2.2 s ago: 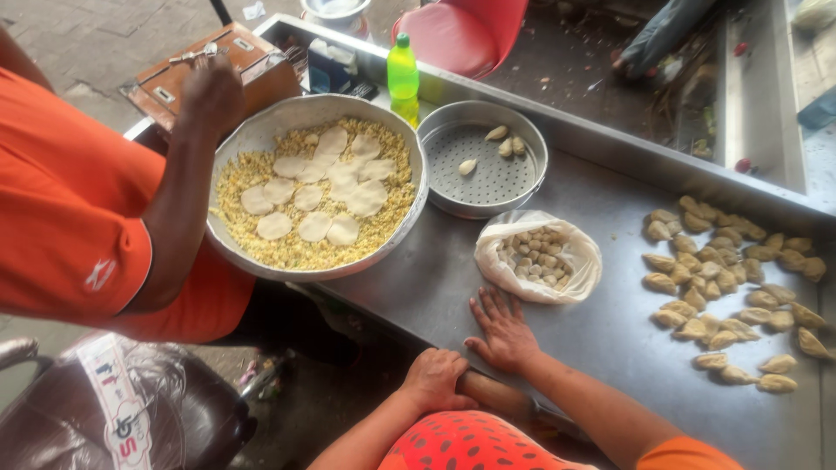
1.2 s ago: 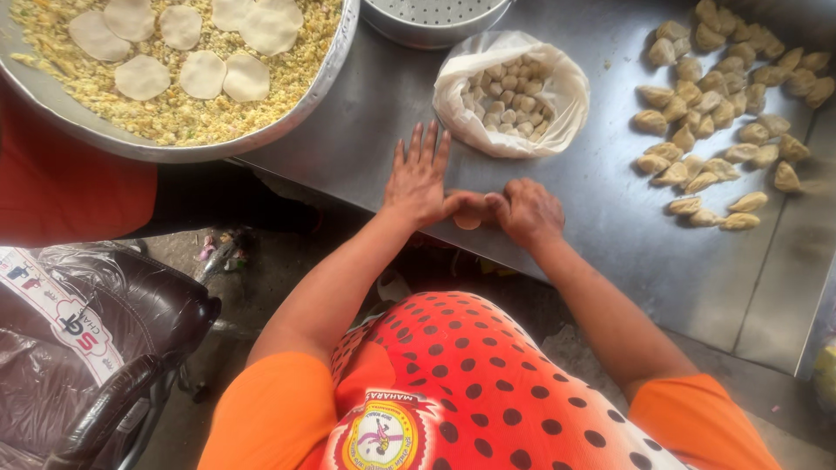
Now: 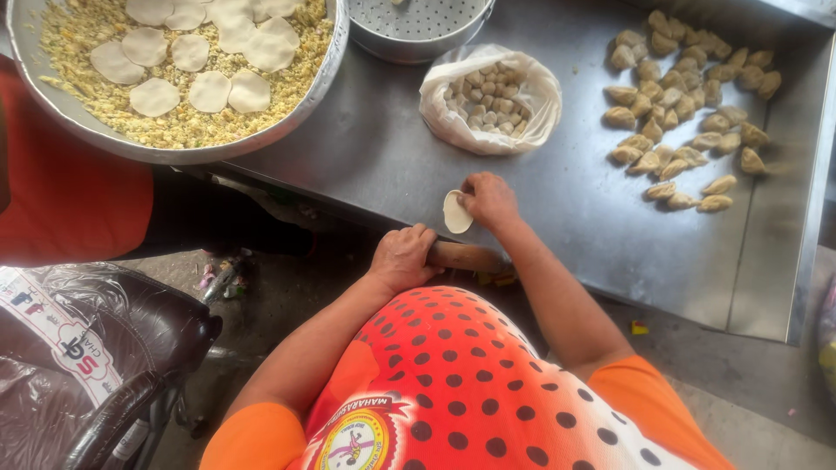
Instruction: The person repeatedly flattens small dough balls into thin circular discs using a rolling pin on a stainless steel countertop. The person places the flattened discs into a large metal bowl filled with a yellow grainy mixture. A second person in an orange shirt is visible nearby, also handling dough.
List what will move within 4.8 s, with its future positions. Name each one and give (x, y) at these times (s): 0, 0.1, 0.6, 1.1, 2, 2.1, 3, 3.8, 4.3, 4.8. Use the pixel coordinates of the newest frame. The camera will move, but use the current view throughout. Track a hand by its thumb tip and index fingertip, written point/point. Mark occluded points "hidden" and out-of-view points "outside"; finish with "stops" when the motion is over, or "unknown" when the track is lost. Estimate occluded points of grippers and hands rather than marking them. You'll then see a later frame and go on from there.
wooden rolling pin: (462, 257) (459, 260) (464, 230) (466, 230) (462, 238) (458, 234) (449, 203) (444, 208) (447, 253) (455, 251)
left hand: (440, 271)/(429, 245) (436, 274)/(426, 247) (454, 248)/(435, 216) (465, 235)/(430, 175) (436, 246)/(435, 217) (432, 243)/(431, 211) (434, 215)/(414, 186) (427, 219)/(407, 191) (433, 269)/(414, 238) (436, 265)/(417, 237)
right hand: (456, 197)/(463, 189) (460, 201)/(466, 196) (488, 228)/(500, 224) (476, 236)/(499, 227) (464, 188)/(469, 179) (470, 183)/(472, 180) (457, 108)/(452, 110) (490, 124)/(490, 110) (450, 217)/(449, 212) (418, 202)/(421, 158)

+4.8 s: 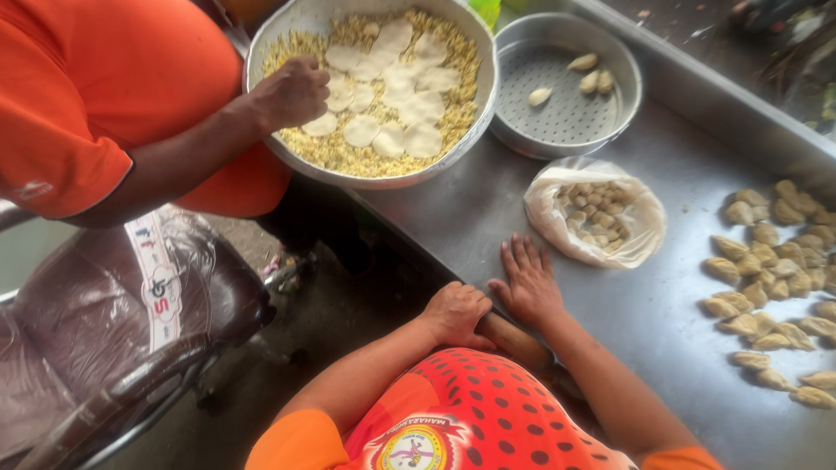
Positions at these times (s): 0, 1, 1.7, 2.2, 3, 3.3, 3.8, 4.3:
wooden rolling pin: (512, 341) (535, 289) (522, 310) (517, 330) (545, 294) (529, 312) (518, 323) (503, 327)
left hand: (489, 347)/(480, 314) (533, 281)/(521, 218) (512, 320)/(508, 262) (486, 332)/(488, 306) (541, 279)/(522, 223) (530, 310)/(513, 248) (497, 329)/(500, 294) (476, 332)/(477, 303)
right hand: (492, 281)/(508, 242) (547, 284)/(563, 286) (538, 317)/(552, 315) (534, 289)/(537, 283) (562, 289)/(574, 296) (545, 315)/(563, 319) (536, 321)/(549, 323) (523, 288)/(526, 283)

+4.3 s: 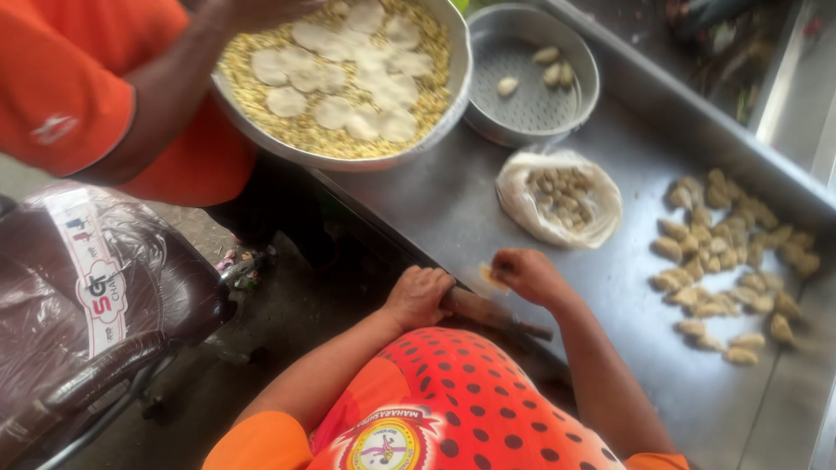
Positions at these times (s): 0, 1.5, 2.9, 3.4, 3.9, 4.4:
wooden rolling pin: (475, 308) (486, 283) (485, 311) (490, 295) (502, 300) (504, 295)
left hand: (449, 315)/(451, 286) (468, 287)/(464, 255) (466, 320)/(455, 288) (477, 313)/(463, 281) (499, 302)/(484, 236) (498, 296)/(489, 239)
right hand: (494, 270)/(496, 266) (545, 208)/(545, 196) (462, 258)/(476, 219) (515, 300)/(520, 296) (513, 303)/(530, 303) (517, 298)/(532, 300)

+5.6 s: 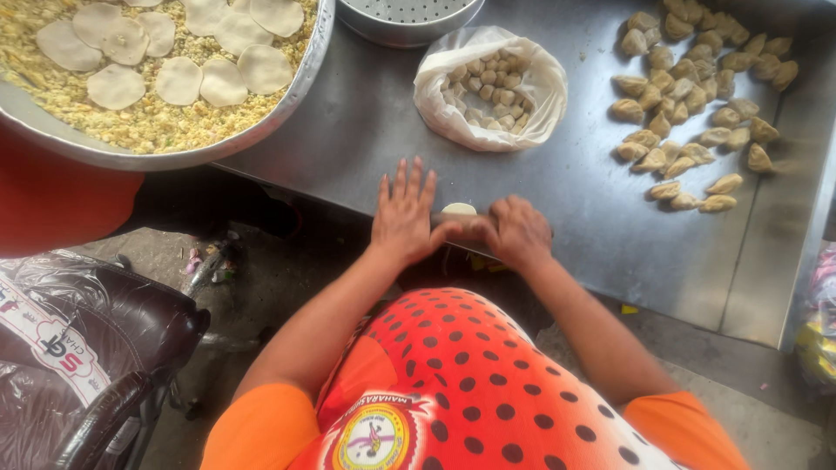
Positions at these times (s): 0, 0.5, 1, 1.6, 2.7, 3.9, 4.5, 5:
wooden rolling pin: (464, 228) (462, 227) (456, 234) (443, 222) (435, 209) (451, 242) (442, 259) (445, 243)
small dough piece: (458, 213) (458, 212) (458, 207) (438, 190) hidden hidden hidden hidden
left hand: (457, 230)/(431, 175) (454, 229)/(429, 170) (434, 246)/(429, 220) (427, 234)/(410, 198) (418, 221)/(396, 188) (437, 255)/(413, 225) (427, 274)/(409, 245) (429, 259)/(403, 232)
right hand: (479, 224)/(494, 215) (472, 224)/(490, 220) (476, 220)/(486, 219) (442, 186)/(444, 179) (532, 76)/(535, 71) (456, 205)/(449, 200) (415, 213)/(421, 159) (416, 190)/(415, 148)

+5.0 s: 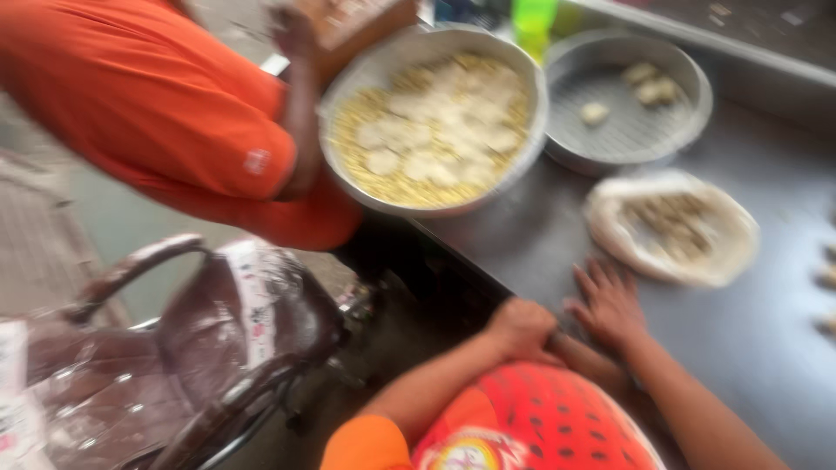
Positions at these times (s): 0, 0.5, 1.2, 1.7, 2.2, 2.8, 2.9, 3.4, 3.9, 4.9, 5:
wooden rolling pin: (583, 359) (606, 339) (615, 322) (595, 364) (591, 375) (615, 327) (613, 339) (620, 322) (600, 363) (591, 298) (592, 297)
small dough piece: hidden (606, 326) (599, 339) (601, 327) (608, 329) (605, 337) (605, 336) (606, 340) (607, 325) (558, 230) (514, 221)
left hand: (561, 368)/(542, 333) (597, 342)/(579, 281) (613, 305)/(588, 242) (566, 367)/(565, 337) (559, 377)/(559, 345) (616, 318)/(589, 254) (612, 332)/(592, 260) (623, 306)/(595, 244) (567, 356)/(577, 328) (581, 309)/(565, 265) (582, 307)/(565, 267)
right hand: (566, 298)/(576, 262) (614, 352)/(640, 344) (635, 312)/(652, 321) (609, 321)/(621, 305) (627, 328)/(630, 330) (634, 327)/(653, 335) (629, 339)/(651, 344) (640, 316)/(659, 325) (618, 324)/(631, 312) (579, 226)/(580, 220) (538, 211)/(535, 206)

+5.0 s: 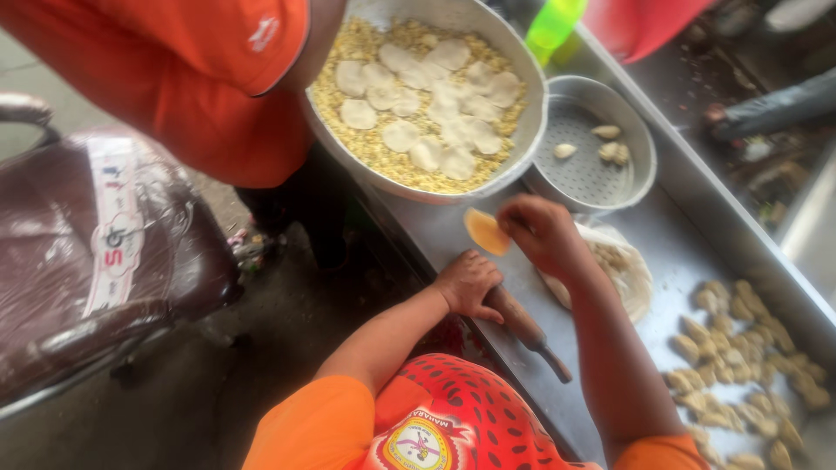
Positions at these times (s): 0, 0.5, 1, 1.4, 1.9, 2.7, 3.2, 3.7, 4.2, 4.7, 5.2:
wooden rolling pin: (513, 316) (508, 316) (500, 328) (501, 316) (495, 344) (491, 347) (491, 348) (510, 346) (510, 351) (502, 355) (497, 368)
small dough piece: (486, 231) (421, 174) stops
left hand: (503, 323)/(496, 281) (498, 325)/(492, 287) (486, 332)/(484, 291) (488, 322)/(484, 281) (474, 342)/(486, 305) (471, 348)/(480, 312) (469, 347)/(476, 315) (507, 349)/(506, 282) (519, 341)/(517, 272) (480, 361)/(489, 323) (469, 367)/(473, 339)
right hand: (508, 227)/(506, 221) (494, 181)/(492, 177) (598, 279)/(602, 271) (584, 259)/(588, 252) (522, 339)/(515, 328) (487, 306)/(509, 273) (499, 301)/(509, 276) (514, 357)/(533, 358) (518, 357)/(535, 361) (520, 356)/(527, 361) (523, 318)/(528, 315)

